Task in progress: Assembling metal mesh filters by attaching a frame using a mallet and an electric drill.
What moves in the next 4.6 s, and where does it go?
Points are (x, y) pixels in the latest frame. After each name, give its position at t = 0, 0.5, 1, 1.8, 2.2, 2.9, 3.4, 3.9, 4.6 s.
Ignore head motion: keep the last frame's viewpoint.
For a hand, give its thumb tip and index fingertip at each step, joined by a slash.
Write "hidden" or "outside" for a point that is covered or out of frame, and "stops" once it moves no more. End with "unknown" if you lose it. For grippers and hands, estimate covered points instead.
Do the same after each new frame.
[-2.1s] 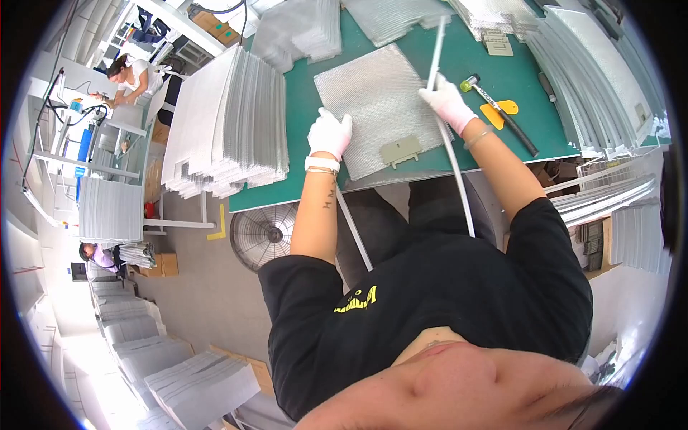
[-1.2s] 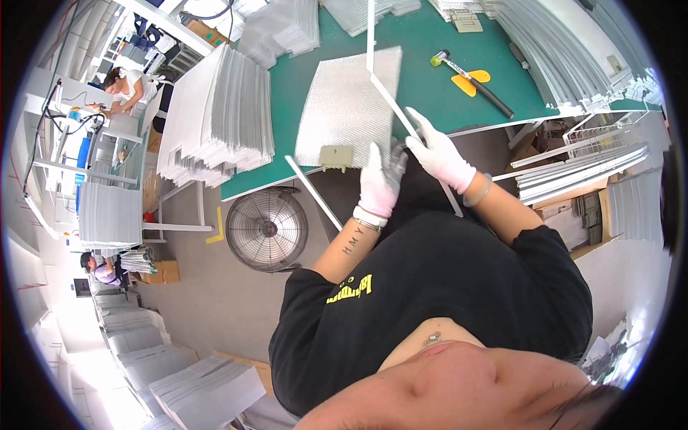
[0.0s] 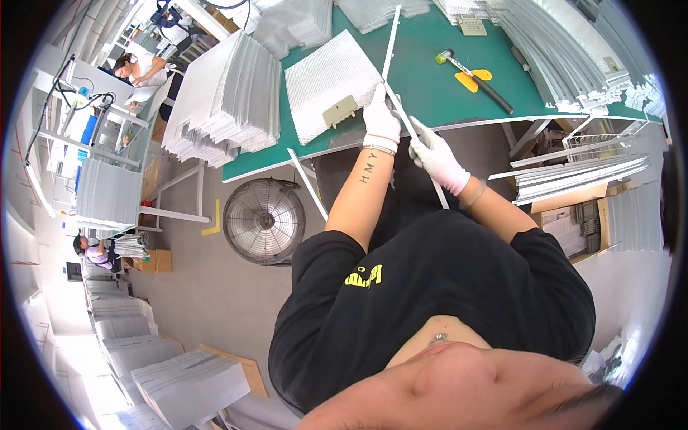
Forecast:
layered metal mesh panel with latch: (331, 87) (344, 81) (336, 70) (257, 15) outside outside outside (294, 23) (322, 51)
bendable aluminum frame strip: (414, 134) (439, 138) (434, 119) (400, 69) (401, 50) (396, 40) (398, 42) (407, 42) (406, 40)
left hand: (377, 85)/(381, 83) (330, 127)/(315, 118) (305, 127)/(304, 115) (218, 113)/(218, 100) (259, 56)/(248, 52) (244, 57)/(234, 57) (262, 67)/(253, 66) (288, 96)/(280, 85) (291, 94)/(289, 95)
right hand: (411, 139)/(408, 119) (384, 85)/(390, 90) (393, 73)/(394, 75) (362, 28)/(359, 22) outside outside (386, 10)/outside (394, 32)/(384, 20) (394, 45)/(390, 34)

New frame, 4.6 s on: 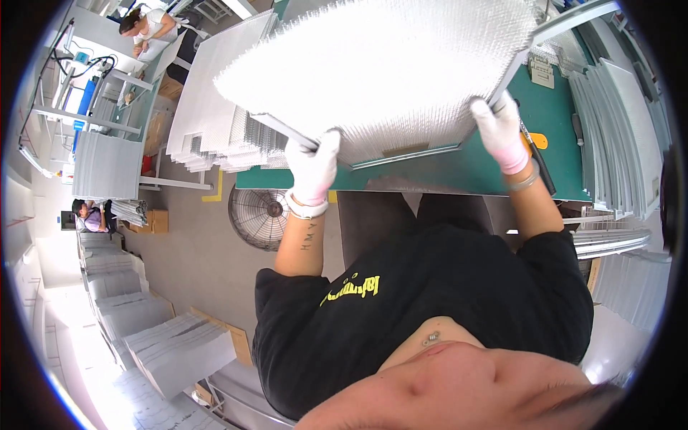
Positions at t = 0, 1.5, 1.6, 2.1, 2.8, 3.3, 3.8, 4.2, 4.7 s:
layered metal mesh panel with latch: (382, 81) (440, 237) (439, 233) (394, 119) (393, 89) (394, 90) (396, 90) (399, 94) (392, 107)
bendable aluminum frame strip: (489, 105) (500, 173) (500, 167) (511, 93) (483, 88) (486, 90) (488, 91) (491, 100) (489, 109)
left hand: (334, 132)/(330, 132) (359, 192)/(366, 169) (353, 197)/(363, 172) (290, 147)/(290, 144) (287, 90)/(287, 101) (291, 98)/(291, 102) (286, 101)/(280, 92) (289, 105)/(283, 103) (301, 104)/(293, 93)
right hand: (470, 99)/(466, 78) (535, 249)/(545, 232) (531, 230)/(538, 217) (499, 101)/(584, 51) (492, 29)/outside (499, 19)/outside (498, 46)/(499, 0) (509, 67)/(479, 28) (478, 66)/(445, 46)

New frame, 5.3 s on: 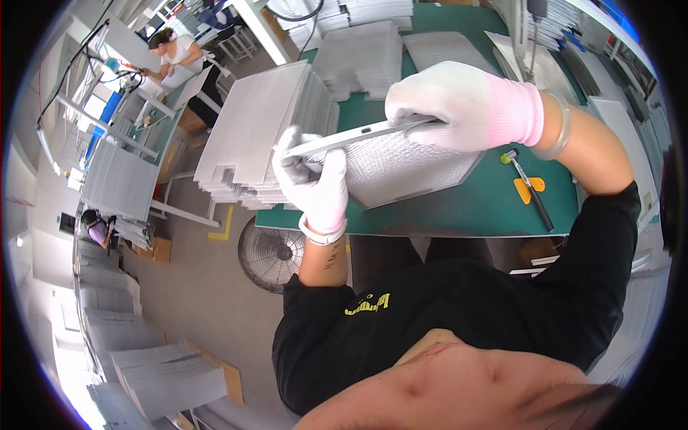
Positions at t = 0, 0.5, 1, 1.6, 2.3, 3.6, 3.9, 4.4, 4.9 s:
layered metal mesh panel with latch: (403, 167) (396, 159) (396, 157) (396, 157) (440, 118) (411, 129) (414, 128) (413, 133) (403, 134)
bendable aluminum frame strip: (475, 163) (474, 162) (471, 163) (474, 162) (477, 87) (498, 153) (498, 149) (492, 152) (495, 138)
mallet with yellow-green and black head: (529, 186) (529, 186) (529, 186) (529, 186) (527, 186) (517, 178) (552, 200) (517, 181) (625, 142)
left hand: (346, 148)/(310, 138) (349, 130)/(291, 124) (333, 130)/(302, 120) (332, 131)/(308, 115) (415, 81)/(430, 60) (497, 131)/(494, 122) (496, 129)/(500, 117) (488, 129)/(492, 113) (497, 141)/(489, 111)
right hand: (419, 133)/(388, 122) (426, 120)/(372, 110) (421, 112)/(369, 105) (418, 116)/(369, 107) (536, 209)/(541, 192) (511, 196)/(501, 190) (540, 202)/(530, 190) (508, 198)/(497, 193) (605, 179)/(614, 131)

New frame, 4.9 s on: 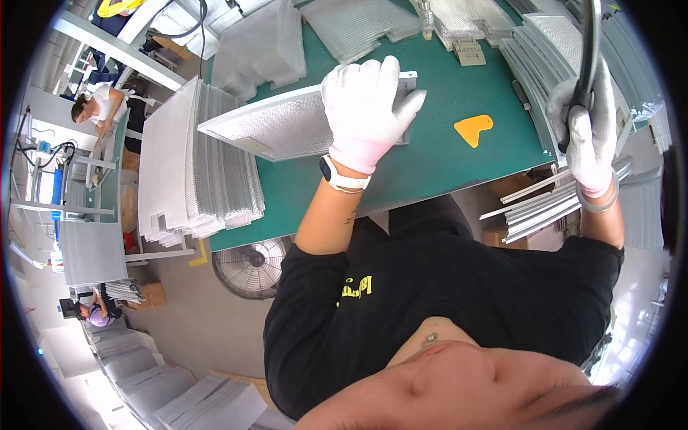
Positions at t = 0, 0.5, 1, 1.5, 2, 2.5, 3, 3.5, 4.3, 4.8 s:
layered metal mesh panel with latch: (301, 124) (300, 125) (298, 126) (298, 127) (296, 127) (295, 133) (325, 111) (296, 123) (292, 139) (316, 157)
bendable aluminum frame strip: (412, 91) (411, 108) (408, 108) (410, 110) (405, 111) (406, 114) (449, 93) (407, 79) (270, 148) (322, 142)
mallet with yellow-green and black head: (588, 64) (474, 90) (548, 74) (551, 109) (453, 121) (481, 102) (453, 116) stops
electric drill with screw feeder: (425, 13) hidden hidden hidden hidden hidden (488, 4) outside outside (332, 34)
left hand: (416, 94)/(395, 63) (411, 95)/(392, 61) (399, 85)/(394, 65) (398, 88)/(394, 72) (395, 89)/(390, 73) (396, 101)/(392, 84) (402, 91)/(386, 92) (409, 76)/(398, 71) (411, 81)/(404, 74) (405, 80)/(394, 79)
right hand: (566, 114)/(567, 50) (521, 115)/(510, 58) (535, 114)/(522, 62) (541, 129)/(558, 92) (461, 161)/(463, 117) (498, 139)/(485, 100) outside unknown

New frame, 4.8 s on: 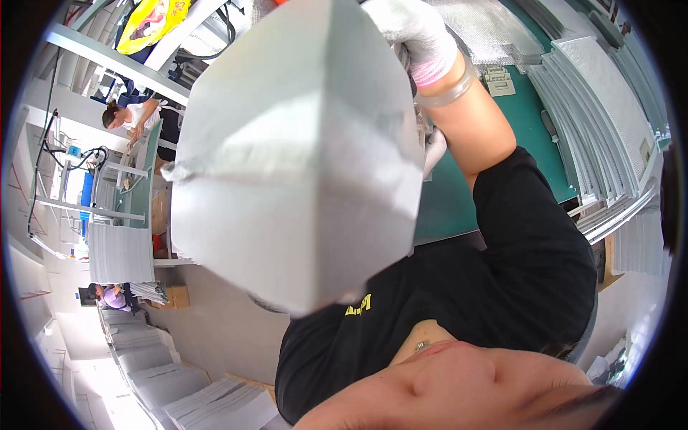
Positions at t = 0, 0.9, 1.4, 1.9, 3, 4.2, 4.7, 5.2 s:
layered metal mesh panel with latch: (343, 194) (370, 210) (396, 227) (439, 251) (452, 268) (436, 257) (409, 253) (606, 101)
bendable aluminum frame strip: (349, 181) (409, 172) (440, 207) (489, 244) (486, 255) (490, 250) (461, 249) (583, 133)
electric drill with screw feeder: (355, 97) (421, 91) (416, 104) (434, 118) (438, 182) (471, 99) (345, 16) (345, 16)
notched metal mesh sheet: (195, 199) (195, 199) (195, 199) (195, 199) (195, 199) (195, 199) (195, 199) (196, 177)
left hand: (431, 125)/(420, 126) (388, 289)/(385, 285) (391, 204)/(377, 183) (411, 230)/(403, 224) (423, 261)/(423, 244) (423, 245)/(408, 232) (418, 224)/(408, 200) (209, 221)/(183, 218)
right hand: outside/(266, 4) outside outside outside (449, 102)/(396, 96) unknown

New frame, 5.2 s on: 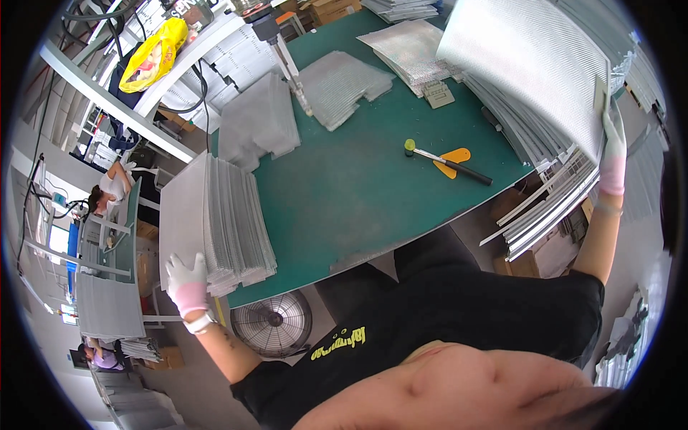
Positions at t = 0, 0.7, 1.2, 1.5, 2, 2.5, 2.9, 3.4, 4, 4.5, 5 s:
bendable aluminum frame strip: (516, 110) (512, 84) stops
notched metal mesh sheet: (183, 215) (149, 222) (172, 278) (293, 204) (314, 224) (304, 213) (304, 213) (304, 213) (321, 208) stops
notched metal mesh sheet: (256, 116) (256, 116) (256, 116) (256, 116) (256, 116) (249, 122) (240, 132) (279, 123) (318, 200) (326, 206) (327, 207)
left hand: (196, 255)/(171, 255) (139, 251)/(140, 254) (171, 284)/(166, 274) (378, 263)/(347, 255) (356, 231)/(336, 207) unknown
right hand: (607, 111)/(606, 98) (552, 109)/(554, 88) (448, 142)/(435, 123) (374, 198)/(359, 176) (314, 145)/(309, 134) (269, 114)/(276, 100) (234, 88)/(226, 69) (338, 93)/(327, 77) (382, 207)/(373, 194) (382, 210)/(375, 197) (385, 207)/(380, 193)

